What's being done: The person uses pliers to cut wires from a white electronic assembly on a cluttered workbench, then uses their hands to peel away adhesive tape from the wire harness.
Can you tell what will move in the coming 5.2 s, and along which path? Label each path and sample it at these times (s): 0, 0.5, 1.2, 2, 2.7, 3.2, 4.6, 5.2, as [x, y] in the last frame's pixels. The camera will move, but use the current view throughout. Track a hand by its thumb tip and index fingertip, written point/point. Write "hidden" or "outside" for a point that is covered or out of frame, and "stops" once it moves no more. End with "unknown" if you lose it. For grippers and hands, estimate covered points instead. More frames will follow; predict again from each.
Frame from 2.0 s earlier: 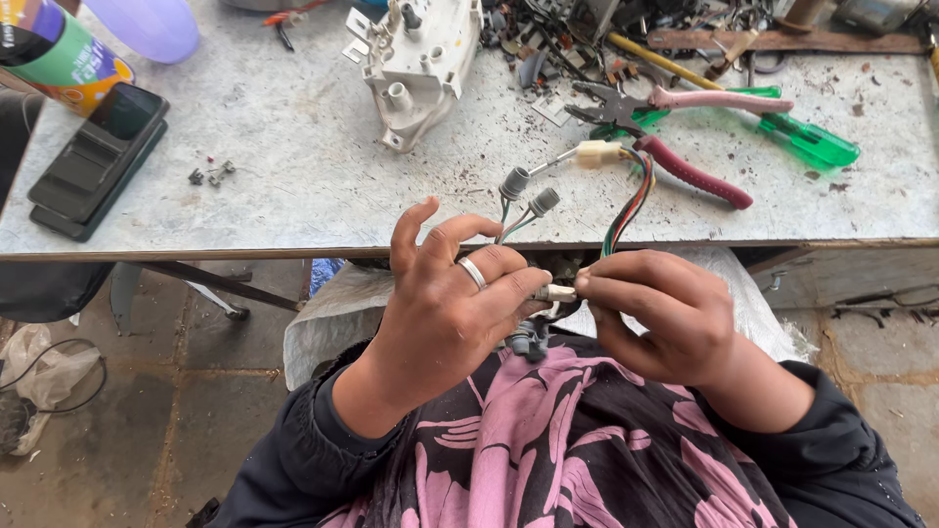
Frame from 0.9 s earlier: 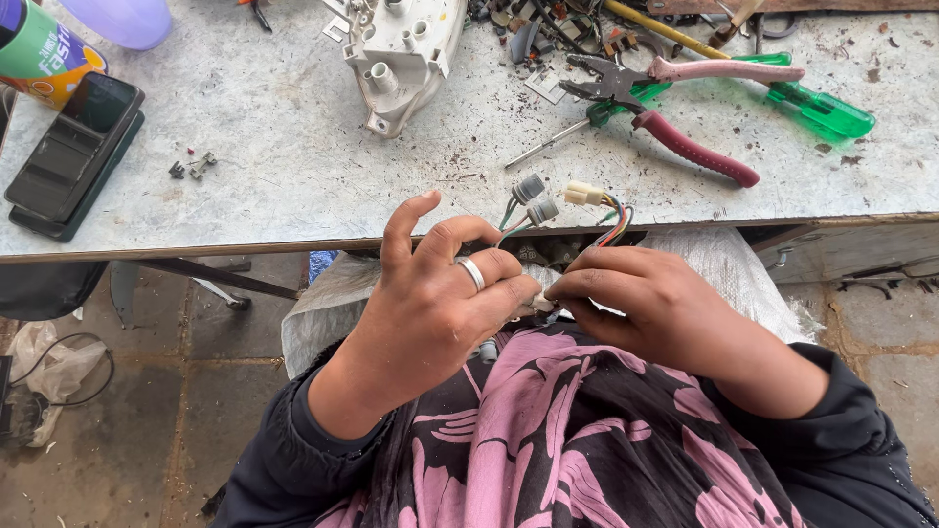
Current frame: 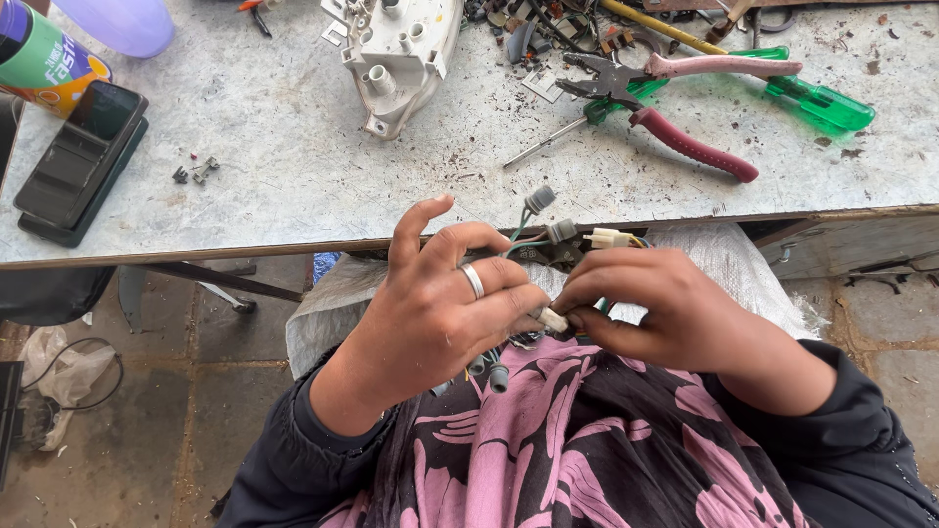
multicolored wire harness with gray sockets: [543, 301] [542, 298] [541, 297] [493, 244] [544, 235] [524, 235] [557, 299] [536, 251]
strip of cream adhesive tape: [552, 318] [546, 314] [548, 307] [499, 237] [550, 243] [541, 239] [591, 331] [544, 258]
strip of black electrical tape: hidden hidden hidden [590, 281] [604, 310] hidden hidden hidden
left hand: [524, 320]/[538, 300] [517, 313]/[533, 302] [519, 301]/[530, 297] [490, 248]/[495, 226] [509, 249]/[547, 215] [516, 245]/[528, 211] [549, 335]/[578, 320] [511, 261]/[517, 240]
right hand: [580, 326]/[568, 304] [563, 315]/[559, 295] [563, 300]/[566, 295] [735, 166]/[736, 143] [570, 256]/[555, 260] [602, 246]/[621, 162] [560, 297]/[567, 300] [574, 288]/[546, 271]

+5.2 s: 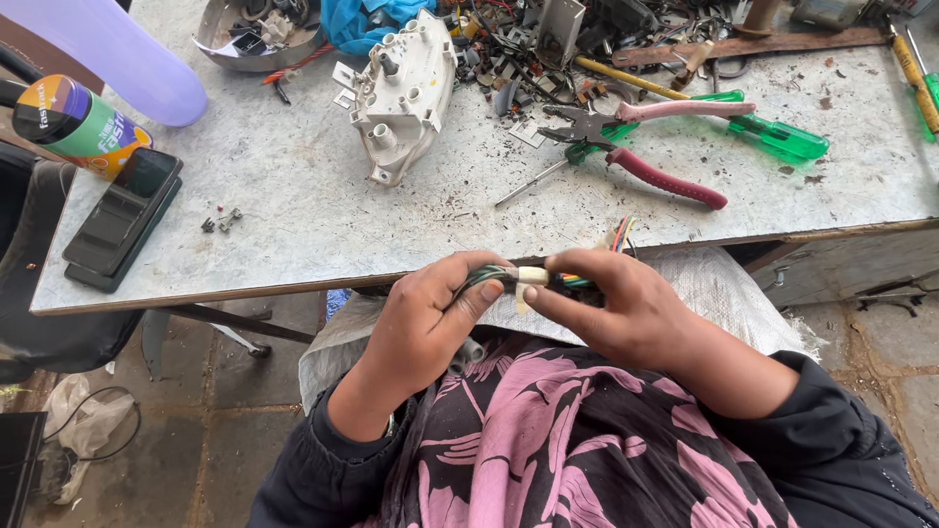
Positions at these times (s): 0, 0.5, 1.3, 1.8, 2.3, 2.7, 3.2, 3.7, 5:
multicolored wire harness with gray sockets: [521, 276] [538, 288] [523, 282] [525, 283] [524, 278] [554, 301] [521, 270] [526, 282] [545, 300]
strip of cream adhesive tape: [528, 282] [565, 288] [545, 257] [539, 293] [536, 313] [566, 264] [535, 289] [546, 310] [565, 302]
strip of black electrical tape: hidden [589, 333] [565, 316] [572, 316] [578, 315] [583, 314] [566, 291] hidden [598, 329]
left hand: [497, 285]/[503, 267] [528, 306]/[527, 272] [515, 292]/[507, 269] [514, 291]/[514, 278] [524, 289]/[519, 266] [535, 321]/[546, 284] [514, 280]/[509, 264] [517, 290]/[518, 281] [538, 308]/[535, 291]
right hand: [559, 309]/[530, 292] [579, 279]/[578, 274] [565, 294]/[552, 262] [556, 299]/[551, 282] [554, 294]/[550, 280] [576, 248]/[573, 237] [570, 295]/[571, 247] [544, 298]/[535, 293] [577, 261]/[565, 243]

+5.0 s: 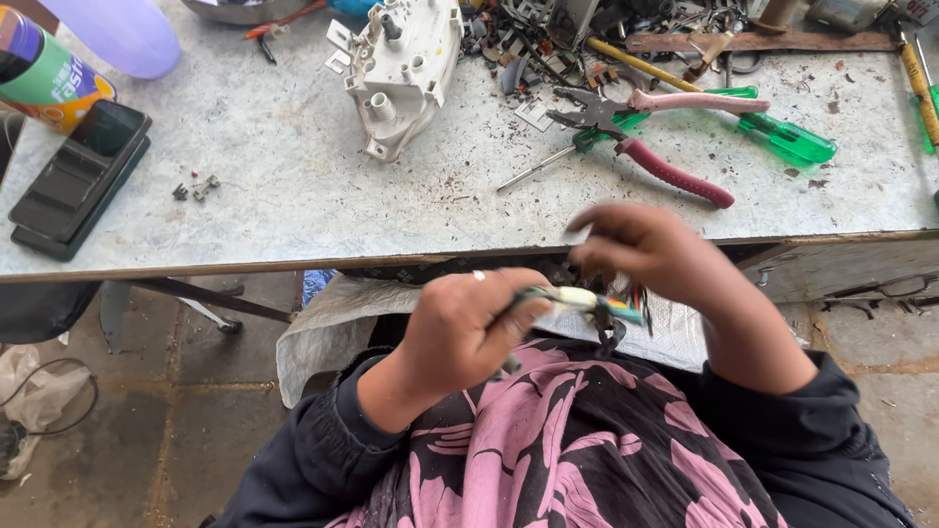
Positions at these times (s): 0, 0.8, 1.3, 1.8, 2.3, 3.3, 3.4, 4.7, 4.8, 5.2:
multicolored wire harness with gray sockets: [555, 296] [534, 272] [564, 289] [542, 276] [536, 272] [546, 276] [542, 272] [555, 287] [550, 279] [520, 259]
strip of cream adhesive tape: [575, 299] [558, 328] [590, 304] [561, 294] [551, 272] [548, 305] [551, 303] [639, 209] [671, 193] [563, 244]
strip of black electrical tape: [609, 330] [614, 329] [617, 329] [609, 302] [611, 306] [616, 314] [616, 316] [610, 340] [603, 335] [585, 324]
left hand: [547, 304]/[544, 286] [524, 276]/[540, 268] [550, 326]/[567, 297] [534, 286]/[532, 269] [534, 280]/[537, 262] [535, 289]/[534, 267] [535, 283]/[534, 262] [539, 300]/[539, 274] [533, 288]/[530, 265] [508, 260]/[505, 248]
right hand: [583, 255]/[571, 235] [551, 297]/[540, 286] [581, 261]/[571, 252] [604, 257]/[602, 218] [560, 295]/[554, 286] [617, 277]/[616, 241] [590, 299]/[581, 266] [686, 177]/[664, 156] [705, 152]/[680, 121] [613, 256]/[573, 236]

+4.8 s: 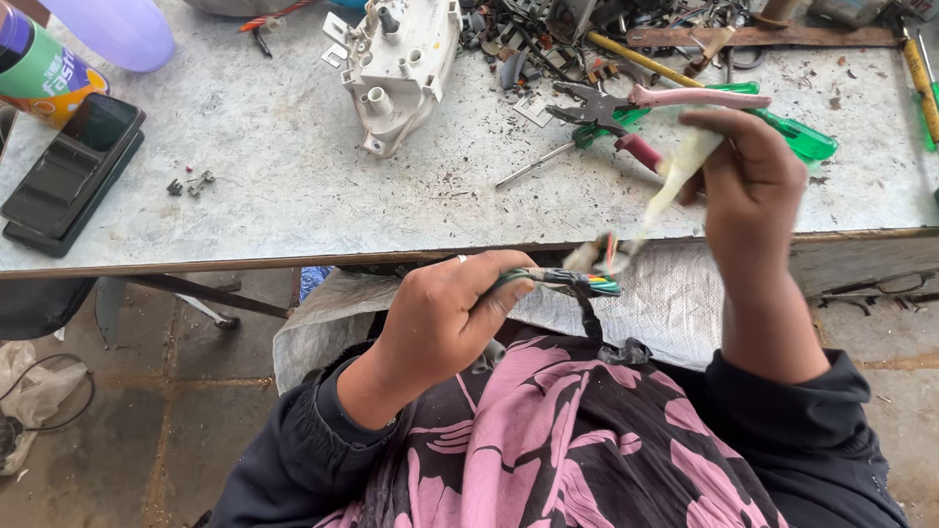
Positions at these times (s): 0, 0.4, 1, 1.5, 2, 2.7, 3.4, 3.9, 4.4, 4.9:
multicolored wire harness with gray sockets: [546, 277] [515, 257] [563, 291] [568, 381] [514, 276] [543, 287] [543, 299] [572, 371] [501, 250] [499, 244]
strip of cream adhesive tape: [668, 191] [560, 242] [570, 240] [643, 362] [627, 346] [594, 327] [612, 357] [626, 380] [634, 363] [625, 375]
strip of black electrical tape: [599, 334] [581, 323] [628, 301] [659, 255] [573, 326] [553, 321] [574, 315] [584, 312] [567, 339] [507, 291]
left hand: [529, 287]/[526, 263] [504, 258]/[501, 245] [538, 313]/[551, 277] [540, 392]/[555, 363] [496, 287]/[507, 278] [539, 293]/[541, 270] [541, 309]/[547, 283] [552, 378]/[563, 354] [478, 261]/[492, 248] [493, 253]/[490, 233]
right hand: [702, 150]/[677, 118] [609, 255]/[569, 234] [597, 263]/[602, 249] [678, 150]/[656, 151] [652, 259]/[640, 178] [578, 285]/[581, 281] [555, 317]/[572, 309] [552, 274]/[574, 239] [694, 252]/[694, 214] [514, 347]/[511, 335]

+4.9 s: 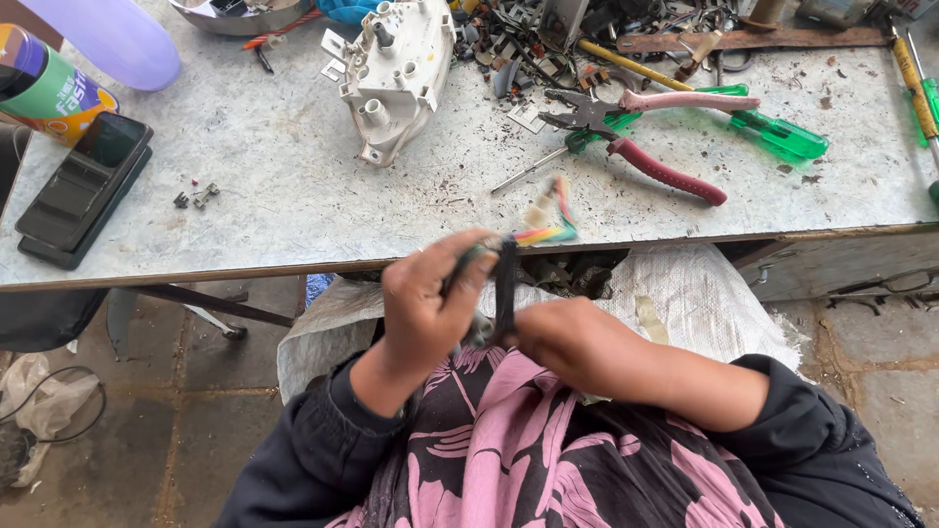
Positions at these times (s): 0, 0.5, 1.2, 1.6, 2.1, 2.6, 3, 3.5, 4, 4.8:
multicolored wire harness with gray sockets: [496, 246] [574, 321] [523, 275] [512, 275] [553, 304] [515, 256] [513, 270] [555, 306] [466, 238] [440, 224]
strip of black electrical tape: [506, 293] [614, 265] [620, 319] [526, 329] [587, 267] [602, 269] [525, 271] [581, 253] [642, 322] hidden
left hand: [490, 255]/[486, 236] [541, 331]/[559, 305] [513, 278]/[514, 263] [503, 266]/[523, 275] [547, 318]/[538, 289] [497, 257]/[496, 247] [503, 260]/[507, 271] [547, 315]/[541, 283] [458, 239]/[452, 224] [417, 219]/[418, 210]
right hand: [514, 349]/[511, 337] [618, 250]/[608, 260] [614, 200]/[611, 182] [536, 306]/[513, 298] [566, 245]/[556, 237] [644, 226]/[633, 190] [533, 289]/[513, 287] [586, 218]/[594, 205] [715, 274]/[685, 268] [680, 382]/[641, 329]

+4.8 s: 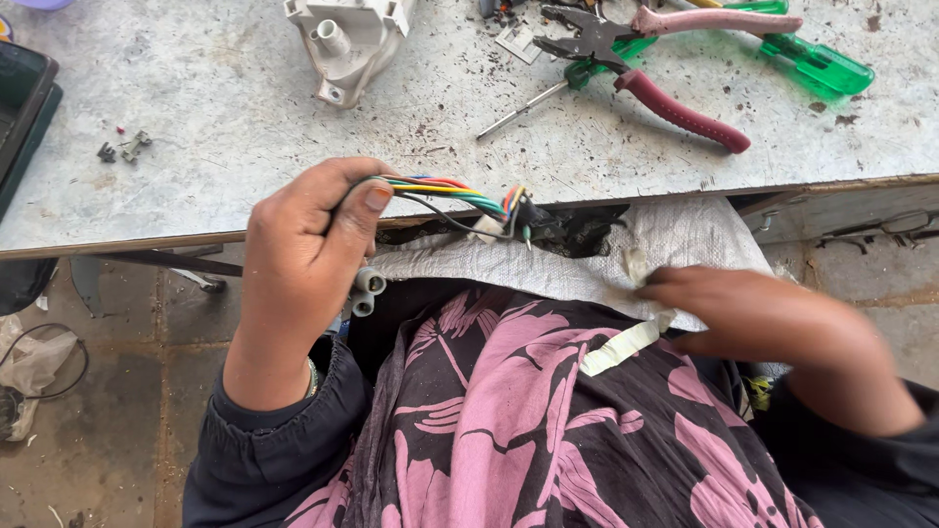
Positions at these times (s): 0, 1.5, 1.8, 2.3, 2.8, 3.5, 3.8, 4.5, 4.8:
multicolored wire harness with gray sockets: [411, 191] [484, 232] [502, 266] [560, 230] [533, 225] [529, 248] [503, 254] [517, 260] [522, 266]
left hand: [382, 186]/[384, 173] [463, 224]/[485, 209] [489, 311]/[506, 239] [404, 204]/[442, 172] [520, 247]/[514, 207] [510, 249]/[520, 235] [503, 231]/[532, 238] [532, 264]/[534, 251] [528, 269]/[531, 256]

